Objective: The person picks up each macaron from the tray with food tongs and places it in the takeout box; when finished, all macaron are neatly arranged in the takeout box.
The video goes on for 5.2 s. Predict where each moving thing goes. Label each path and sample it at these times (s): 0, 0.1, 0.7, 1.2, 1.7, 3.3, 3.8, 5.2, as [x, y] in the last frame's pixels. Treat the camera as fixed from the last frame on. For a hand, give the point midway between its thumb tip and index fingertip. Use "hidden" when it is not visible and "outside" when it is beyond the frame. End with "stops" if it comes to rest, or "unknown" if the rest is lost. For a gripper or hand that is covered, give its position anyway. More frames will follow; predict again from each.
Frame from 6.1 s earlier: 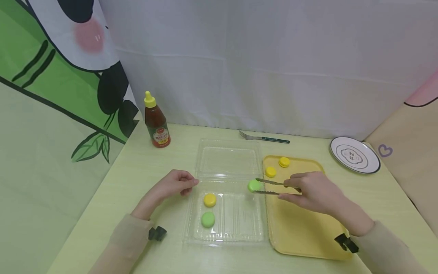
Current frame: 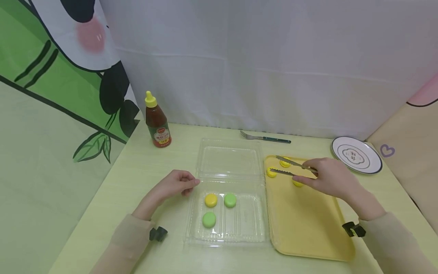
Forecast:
metal food tongs: [294, 169] [297, 168] [312, 172] [316, 179] [317, 184] [319, 186] [319, 186] [312, 181]
yellow macaron: [298, 183] [298, 183] [298, 183] [298, 183] [298, 183] [298, 181] [299, 180] [290, 175]
right hand: [292, 176] [295, 176] [308, 178] [312, 184] [313, 189] [313, 191] [314, 190] [307, 188]

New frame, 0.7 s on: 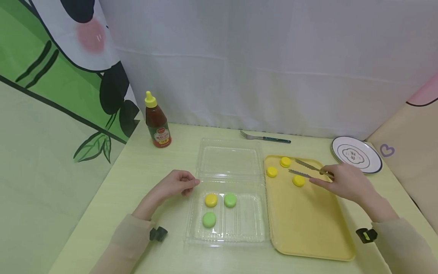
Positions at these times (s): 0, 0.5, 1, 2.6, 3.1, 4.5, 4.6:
metal food tongs: [311, 172] [316, 179] [317, 184] [319, 186] [319, 186] [312, 180] [311, 180]
yellow macaron: [299, 180] [299, 180] [299, 180] [298, 180] [299, 180] [290, 175] [288, 175]
right hand: [308, 178] [312, 184] [313, 188] [313, 191] [313, 190] [307, 188] [306, 188]

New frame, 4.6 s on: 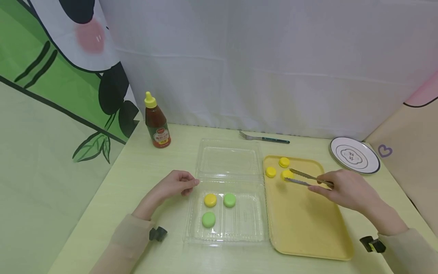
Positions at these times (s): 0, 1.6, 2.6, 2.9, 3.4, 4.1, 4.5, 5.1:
metal food tongs: [309, 180] [270, 198] [258, 212] [254, 214] [251, 216] [251, 216] [251, 217] [253, 213]
yellow macaron: [287, 175] [248, 196] [235, 212] [232, 215] [230, 218] stops
right hand: [305, 188] [269, 203] [257, 218] [255, 219] [253, 221] [252, 222] [250, 220] [253, 217]

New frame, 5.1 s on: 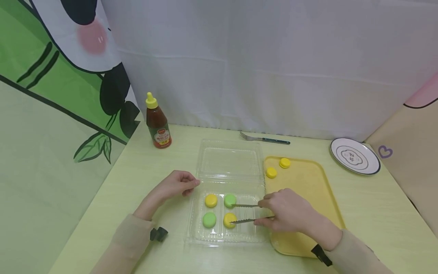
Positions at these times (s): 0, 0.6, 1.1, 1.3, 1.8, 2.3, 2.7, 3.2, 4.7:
metal food tongs: [254, 213] [260, 201] [275, 181] [280, 177] [289, 168] [297, 163] [301, 164] [302, 165] [303, 167]
right hand: [254, 218] [259, 205] [276, 189] [279, 185] [289, 177] [292, 169] [295, 168] [296, 169] [296, 172]

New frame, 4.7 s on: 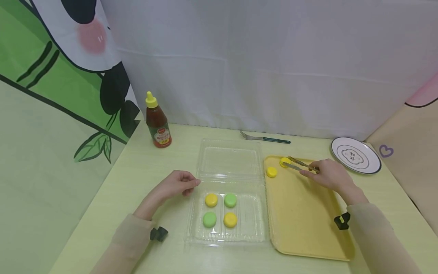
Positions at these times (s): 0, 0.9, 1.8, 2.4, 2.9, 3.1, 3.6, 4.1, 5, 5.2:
metal food tongs: [303, 166] [303, 165] [303, 164] [300, 163] [295, 162] [292, 164] [285, 170] [279, 178] [273, 192] [272, 194]
yellow macaron: [285, 162] [284, 162] [284, 160] [280, 158] [274, 159] [270, 160] [263, 165] [257, 175] [252, 190] [250, 192]
right hand: [297, 172] [297, 171] [298, 170] [294, 169] [289, 169] [286, 170] [281, 176] [278, 185] [271, 197] [271, 199]

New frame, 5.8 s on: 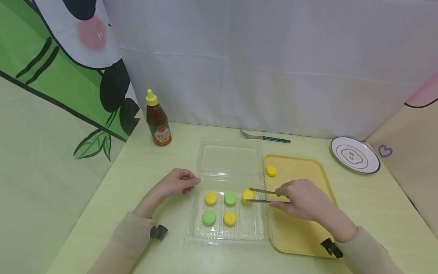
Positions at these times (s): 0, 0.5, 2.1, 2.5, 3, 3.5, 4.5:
metal food tongs: [269, 197] [267, 198] [267, 199] [267, 199] [267, 198] [272, 193] [293, 168]
right hand: [267, 200] [266, 201] [269, 206] [268, 205] [268, 205] [271, 198] [290, 172]

